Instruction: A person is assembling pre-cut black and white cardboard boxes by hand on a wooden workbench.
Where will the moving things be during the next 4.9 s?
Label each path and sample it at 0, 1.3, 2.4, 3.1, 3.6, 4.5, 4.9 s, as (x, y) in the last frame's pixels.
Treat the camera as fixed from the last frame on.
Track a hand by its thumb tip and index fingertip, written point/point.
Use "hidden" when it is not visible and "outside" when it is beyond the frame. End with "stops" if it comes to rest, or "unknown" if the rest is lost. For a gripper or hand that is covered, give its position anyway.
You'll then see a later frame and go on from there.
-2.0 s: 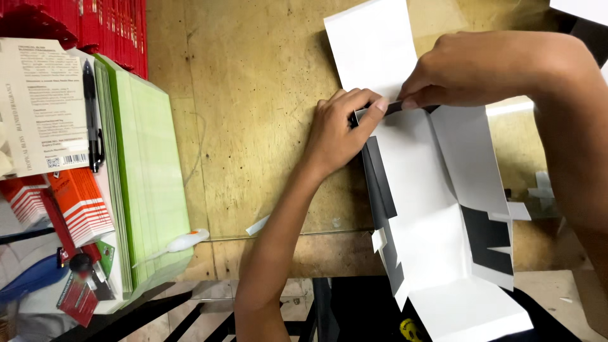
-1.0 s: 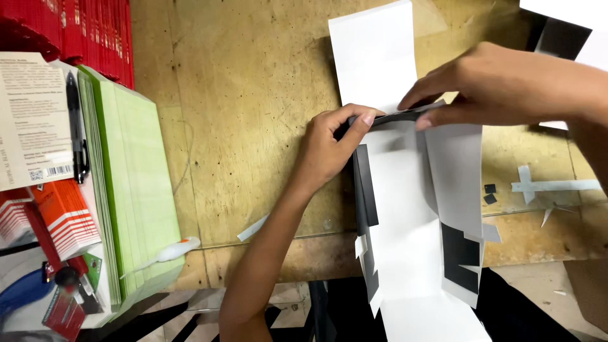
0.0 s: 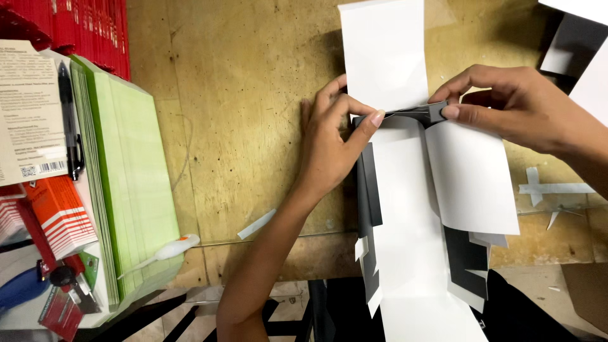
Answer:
black and white cardboard box: (413, 190) (432, 216) (445, 231) (460, 220) (460, 138) (426, 139) (431, 138)
left hand: (376, 118)/(372, 118) (394, 175)/(391, 127) (369, 152)/(383, 137) (371, 145)/(385, 136) (394, 192)/(363, 127) (388, 238)/(382, 210) (372, 181)/(364, 201)
right hand: (449, 115)/(436, 99) (455, 153)/(437, 105) (441, 118)/(439, 125) (436, 102)/(439, 108) (468, 205)/(435, 187) (466, 205)/(450, 145) (435, 233)/(402, 196)

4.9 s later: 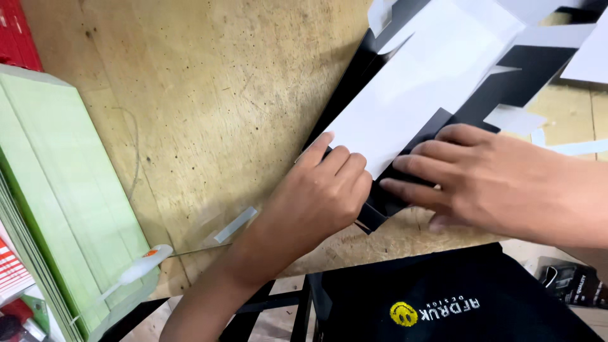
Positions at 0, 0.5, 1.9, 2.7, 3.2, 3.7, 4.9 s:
black and white cardboard box: (423, 106) (422, 102) (407, 100) (402, 107) (397, 132) (408, 138) (406, 142)
left hand: (355, 168)/(348, 193) (352, 163)/(347, 188) (402, 235)/(366, 178) (400, 236)/(366, 181) (360, 169)/(361, 168) (371, 183)/(369, 173) (320, 245)/(329, 249)
right hand: (431, 215)/(391, 178) (416, 201)/(396, 179) (476, 153)/(451, 87) (487, 175)/(448, 102) (467, 211)/(414, 134) (421, 216)/(401, 200) (447, 226)/(411, 206)

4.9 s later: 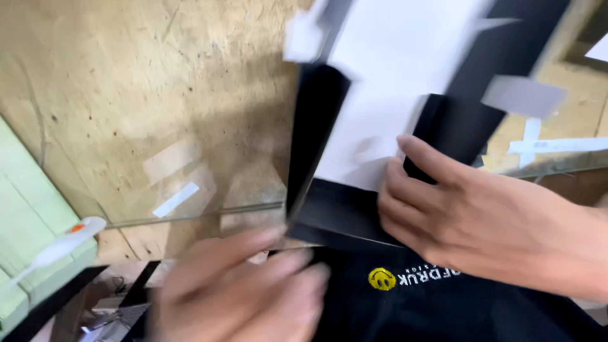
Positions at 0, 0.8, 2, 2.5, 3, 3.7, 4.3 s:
black and white cardboard box: (399, 114) (372, 133) (406, 134) (388, 139) (389, 144) (410, 172) (409, 198)
left hand: (274, 250)/(283, 256) (232, 103)/(262, 65) (266, 121)/(296, 93) (293, 124)/(311, 107) (312, 126)/(321, 120) (341, 95)/(343, 108) (372, 126)/(361, 144)
right hand: (429, 220)/(392, 193) (479, 88)/(525, 6) (488, 124)/(538, 26) (469, 122)/(482, 11) (440, 92)/(453, 28) (479, 117)/(470, 119) (440, 161)/(429, 158)

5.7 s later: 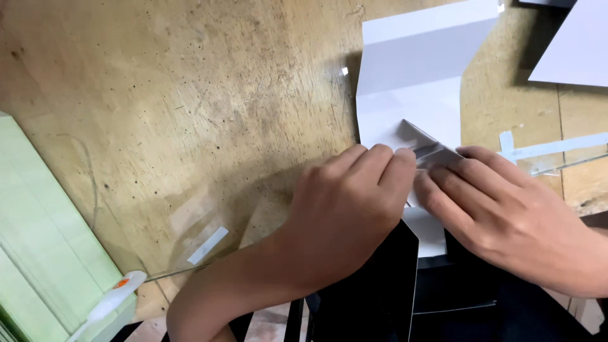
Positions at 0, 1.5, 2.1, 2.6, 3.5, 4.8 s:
black and white cardboard box: (427, 214) (427, 222) (420, 217) (422, 218) (428, 231) (411, 234)
left hand: (393, 170)/(396, 180) (398, 165)/(417, 158) (379, 162)/(407, 150) (392, 168)/(427, 154) (416, 188)/(390, 196) (365, 219)/(381, 206)
right hand: (441, 190)/(428, 178) (441, 214)/(434, 195) (488, 194)/(427, 149) (466, 188)/(440, 141) (439, 207)/(429, 141) (449, 187)/(422, 192)

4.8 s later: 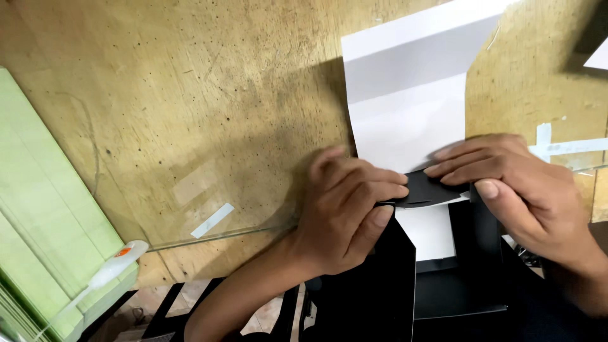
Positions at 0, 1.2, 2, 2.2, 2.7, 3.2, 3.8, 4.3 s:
black and white cardboard box: (432, 228) (448, 246) (449, 255) (453, 259) (453, 261) (448, 268) (448, 267) (433, 272)
left hand: (385, 209)/(402, 195) (405, 291)/(361, 201) (397, 314)/(378, 244) (359, 276)/(374, 242) (382, 251)/(390, 252) (360, 235)/(361, 249) (372, 269)/(378, 263) (351, 301)/(345, 271)
right hand: (481, 180)/(447, 183) (497, 173)/(497, 137) (497, 179)/(484, 155) (503, 189)/(488, 161) (498, 222)/(481, 184) (504, 230)/(482, 186) (491, 211)/(472, 182) (489, 210)/(470, 183)

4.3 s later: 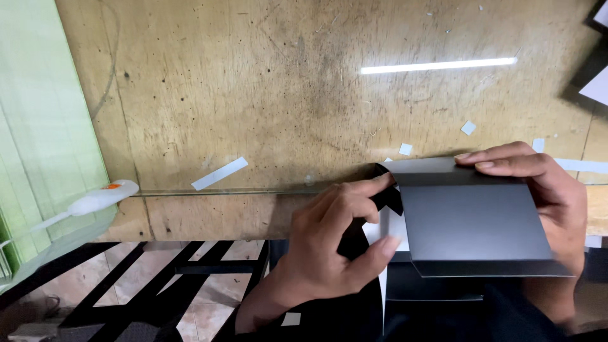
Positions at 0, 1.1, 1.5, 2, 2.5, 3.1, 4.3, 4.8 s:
black and white cardboard box: (454, 236) (446, 227) (444, 225) (448, 229) (446, 236) (435, 237) (438, 230) (485, 209)
left hand: (387, 243)/(376, 222) (394, 197)/(414, 182) (376, 209)/(411, 174) (385, 225)/(400, 221) (397, 191)/(419, 179) (405, 191)/(416, 194) (378, 162)/(380, 178) (406, 213)/(348, 210)
right hand: (501, 193)/(485, 171) (501, 218)/(479, 186) (490, 216)/(475, 187) (490, 216)/(468, 199) (467, 206)/(455, 165) (482, 184)/(462, 187) (501, 153)/(485, 168) (468, 130)/(457, 88)

